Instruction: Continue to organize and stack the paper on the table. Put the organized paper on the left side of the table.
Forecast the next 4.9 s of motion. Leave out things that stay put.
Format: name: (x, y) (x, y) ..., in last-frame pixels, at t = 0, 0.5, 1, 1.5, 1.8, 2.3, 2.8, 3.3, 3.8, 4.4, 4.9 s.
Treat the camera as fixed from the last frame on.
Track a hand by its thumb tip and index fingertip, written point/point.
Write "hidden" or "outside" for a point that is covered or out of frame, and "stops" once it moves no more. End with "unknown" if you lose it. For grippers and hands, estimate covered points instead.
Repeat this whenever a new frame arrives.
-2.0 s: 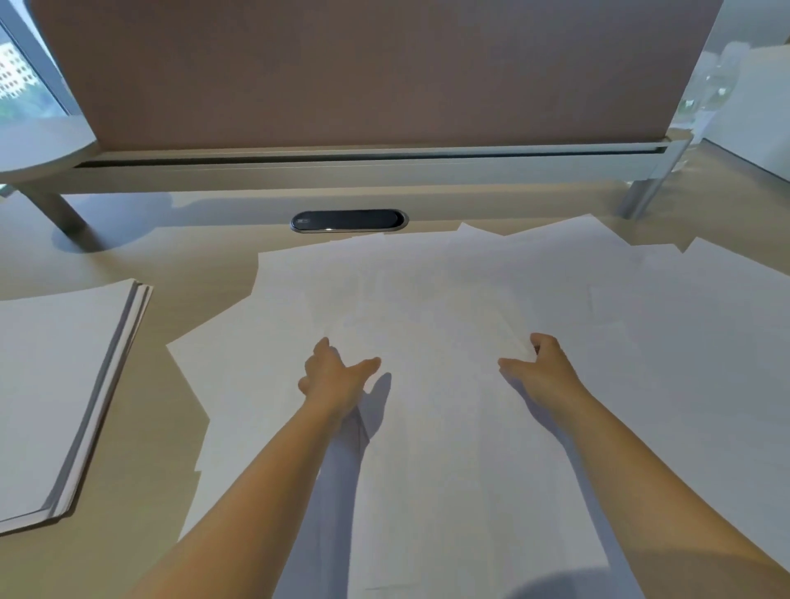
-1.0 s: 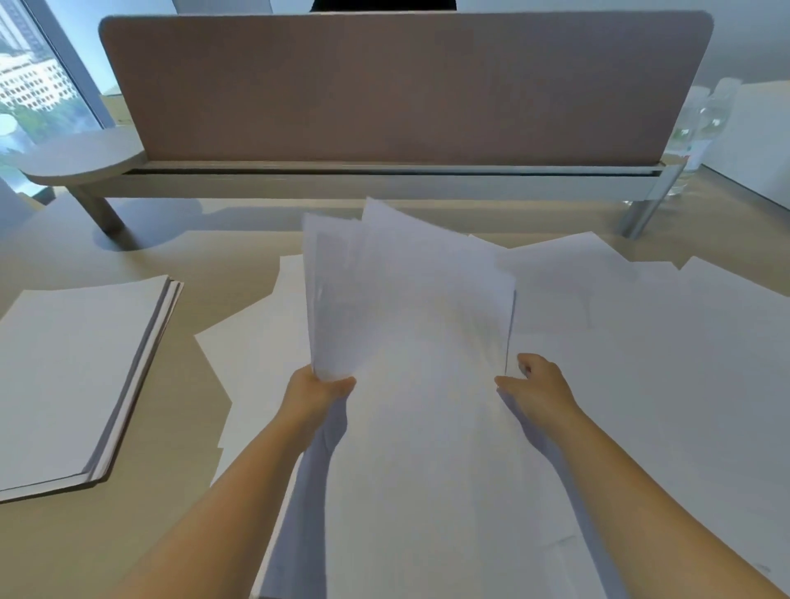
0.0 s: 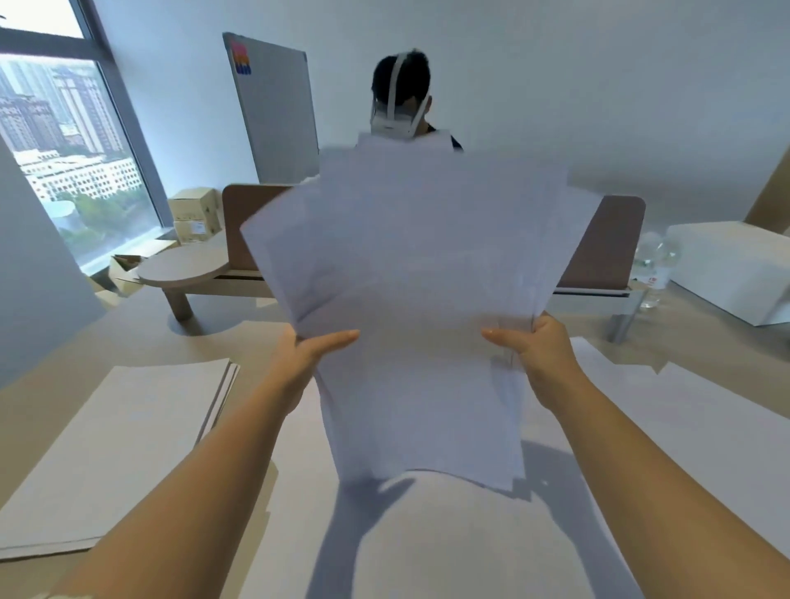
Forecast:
bundle of white paper sheets: (420, 321) (425, 309) (419, 358) (424, 368) (430, 350) (432, 362) (441, 371) (333, 370) (159, 445) (131, 446) (131, 446)
left hand: (364, 340)/(352, 311) (357, 335)/(346, 311) (360, 345)/(353, 321) (370, 366)/(369, 343) (383, 374)/(381, 351) (385, 352)/(380, 328) (402, 412)/(393, 387) (252, 410)/(261, 395) (51, 460)/(60, 438) (170, 421)/(184, 416) (363, 468)/(341, 437)
right hand: (478, 329)/(487, 309) (481, 333)/(490, 315) (473, 344)/(477, 323) (464, 355)/(469, 338) (465, 363)/(471, 345) (473, 349)/(479, 337) (473, 408)/(477, 390) (389, 386)/(380, 381) (213, 425)/(196, 420) (281, 411)/(284, 407) (503, 466)/(522, 448)

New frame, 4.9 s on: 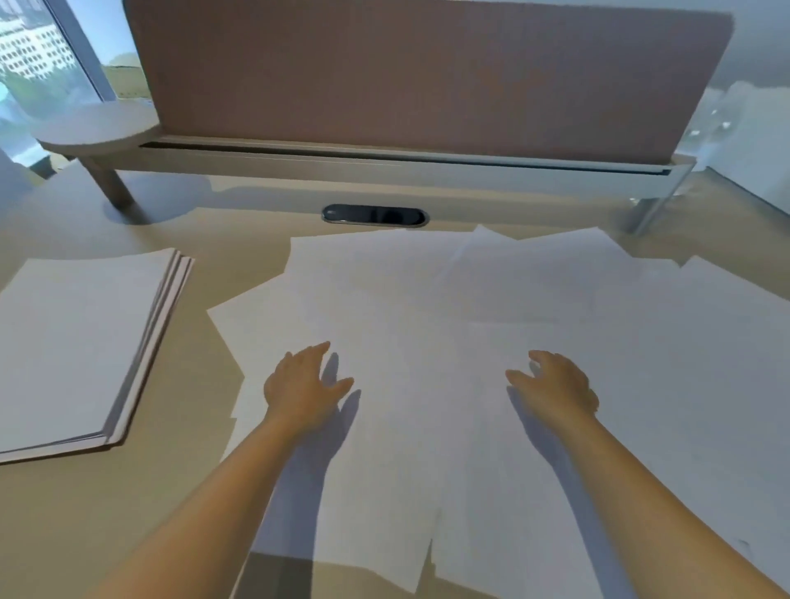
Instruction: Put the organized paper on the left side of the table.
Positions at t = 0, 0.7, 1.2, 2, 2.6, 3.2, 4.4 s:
bundle of white paper sheets: (432, 426) (485, 436) (491, 436) (413, 335) (528, 359) (584, 385) (554, 384)
left hand: (350, 371)/(323, 338) (393, 378)/(349, 365) (421, 410)/(420, 405) (344, 322)/(347, 326) (464, 320)/(450, 302) (542, 342)/(503, 307) (469, 332)/(425, 310)
right hand: (511, 367)/(531, 349) (579, 389)/(610, 374) (540, 404)/(554, 382) (470, 338)/(465, 342) (606, 350)/(626, 335) (641, 360)/(663, 345) (620, 367)/(643, 342)

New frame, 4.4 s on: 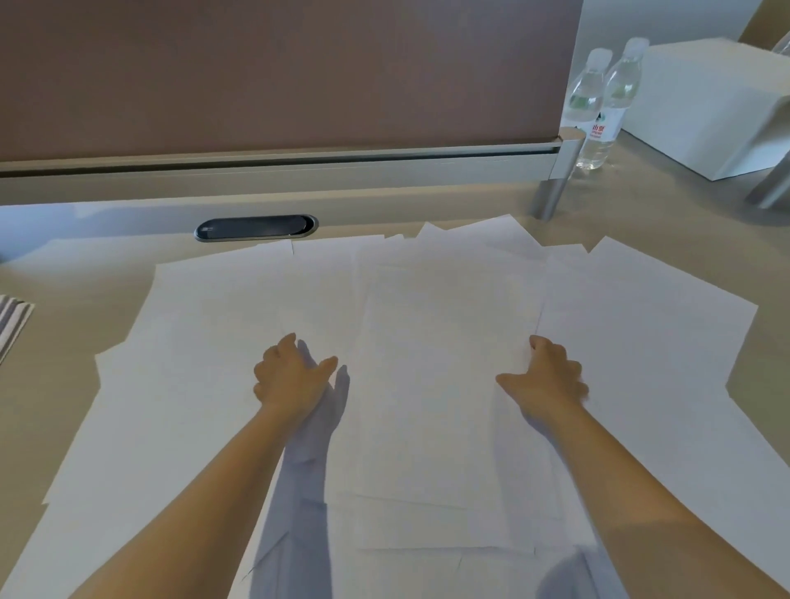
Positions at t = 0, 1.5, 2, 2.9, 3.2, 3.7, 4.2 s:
bundle of white paper sheets: (432, 401) (308, 425) (297, 410) (244, 360) (175, 222) (167, 209) (195, 272)
left hand: (331, 355)/(286, 334) (198, 399)/(135, 388) (217, 365)/(162, 343) (151, 332)/(153, 318) (54, 210)/(49, 190) (79, 252)/(45, 206) (107, 244)/(71, 205)
right hand: (500, 374)/(530, 341) (376, 369)/(416, 325) (355, 347)/(390, 314) (319, 340)/(316, 324) (276, 221)/(279, 199) (268, 234)/(285, 187) (273, 241)/(287, 200)

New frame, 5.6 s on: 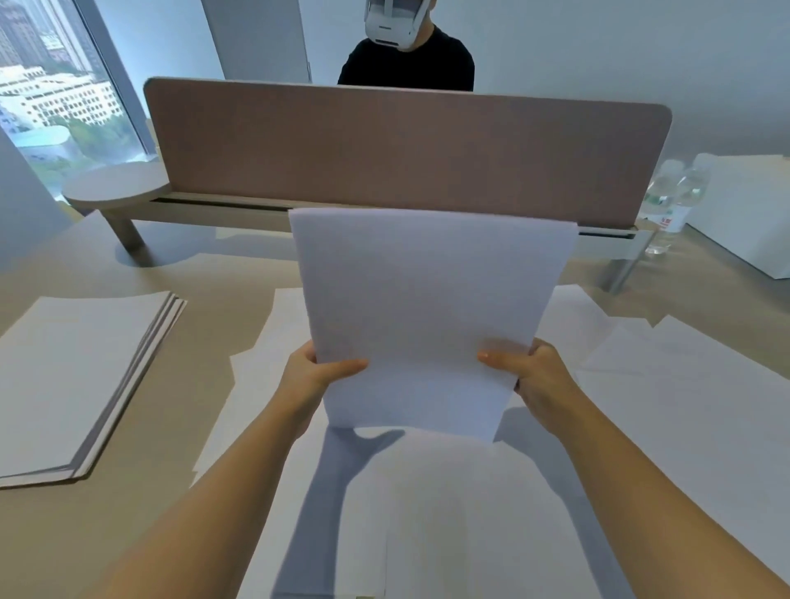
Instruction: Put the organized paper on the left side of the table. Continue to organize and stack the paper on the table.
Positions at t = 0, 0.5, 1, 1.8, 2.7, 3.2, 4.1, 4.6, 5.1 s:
bundle of white paper sheets: (426, 321) (424, 313) (208, 338) (82, 379) stops
bundle of white paper sheets: hidden hidden hidden hidden (421, 495) (415, 487) (371, 490) (379, 467) (437, 466)
left hand: (374, 369)/(363, 334) (362, 383)/(354, 357) (93, 360)/(98, 356) outside (329, 431)/(304, 400) (326, 410)/(299, 398) (293, 450)/(282, 450) (314, 453)/(302, 468) (350, 431)/(310, 394)
right hand: (471, 355)/(475, 339) (470, 358)/(469, 339) (274, 346)/(258, 346) (151, 367)/(164, 362) (509, 478)/(566, 449) (501, 455)/(537, 426) (434, 472)/(443, 476) (458, 457)/(442, 432) (523, 454)/(525, 428)

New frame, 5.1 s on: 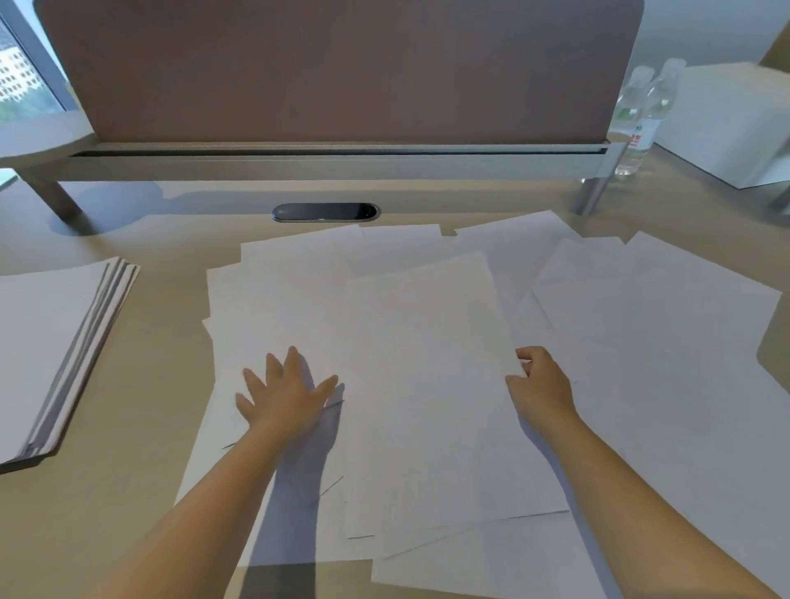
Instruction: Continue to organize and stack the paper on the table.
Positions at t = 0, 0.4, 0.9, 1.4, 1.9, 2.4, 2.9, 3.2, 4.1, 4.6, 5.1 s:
bundle of white paper sheets: (426, 395) (435, 401) (417, 418) (408, 403) (463, 395) (482, 419) (498, 366) (534, 358) (583, 394) (601, 392) (599, 375)
left hand: (334, 372)/(289, 343) (356, 368)/(324, 333) (318, 361)/(277, 346) (326, 373)/(324, 396) (391, 364)/(381, 353) (423, 386)/(388, 363) (425, 341)/(427, 342) (466, 323)/(470, 327) (490, 346)/(489, 336) (518, 348)/(517, 352) (538, 310)/(538, 310)
right hand: (509, 373)/(509, 350) (500, 360)/(545, 333) (494, 374)/(528, 357) (470, 369)/(467, 360) (527, 364)/(518, 354) (537, 392)/(569, 372) (566, 342)/(569, 323) (626, 326)/(624, 310) (676, 344)/(697, 343) (689, 351)/(678, 351) (652, 323)/(669, 306)

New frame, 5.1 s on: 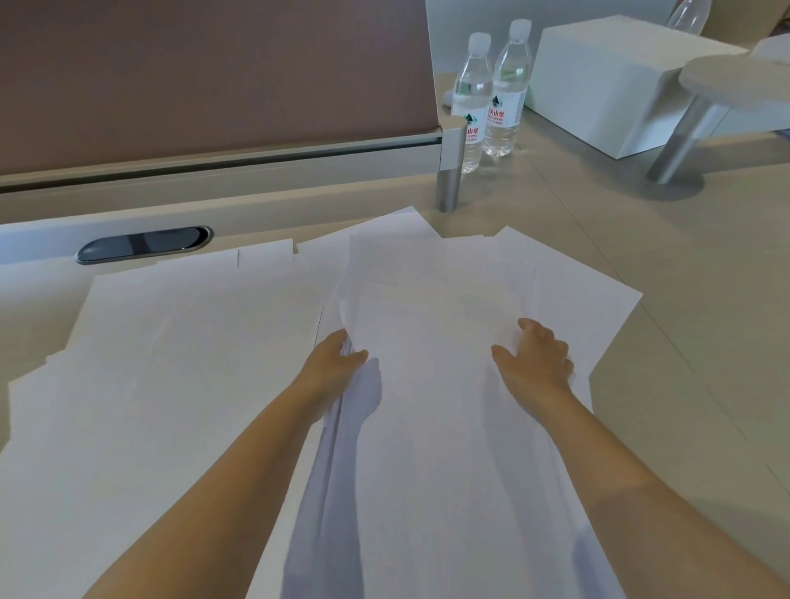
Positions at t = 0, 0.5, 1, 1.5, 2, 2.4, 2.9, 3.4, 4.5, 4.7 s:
bundle of white paper sheets: (438, 414) (431, 402) (273, 283) (126, 197) (158, 202) (176, 183) (136, 230) (156, 239) (204, 255) (226, 271)
left hand: (364, 346)/(369, 343) (346, 382)/(348, 382) (141, 300)/(144, 282) outside (54, 262)/(31, 226) (123, 322)/(116, 293) (17, 215)/outside (80, 311)/(74, 259) (133, 332)/(146, 286) (147, 332)/(156, 295)
right hand: (496, 342)/(520, 316) (497, 354)/(534, 323) (354, 281)/(351, 259) (241, 179)/(255, 142) (247, 168)/(252, 120) (265, 238)/(266, 209) (199, 153)/(219, 112) (250, 248)/(250, 209) (286, 278)/(282, 254) (296, 292)/(298, 266)

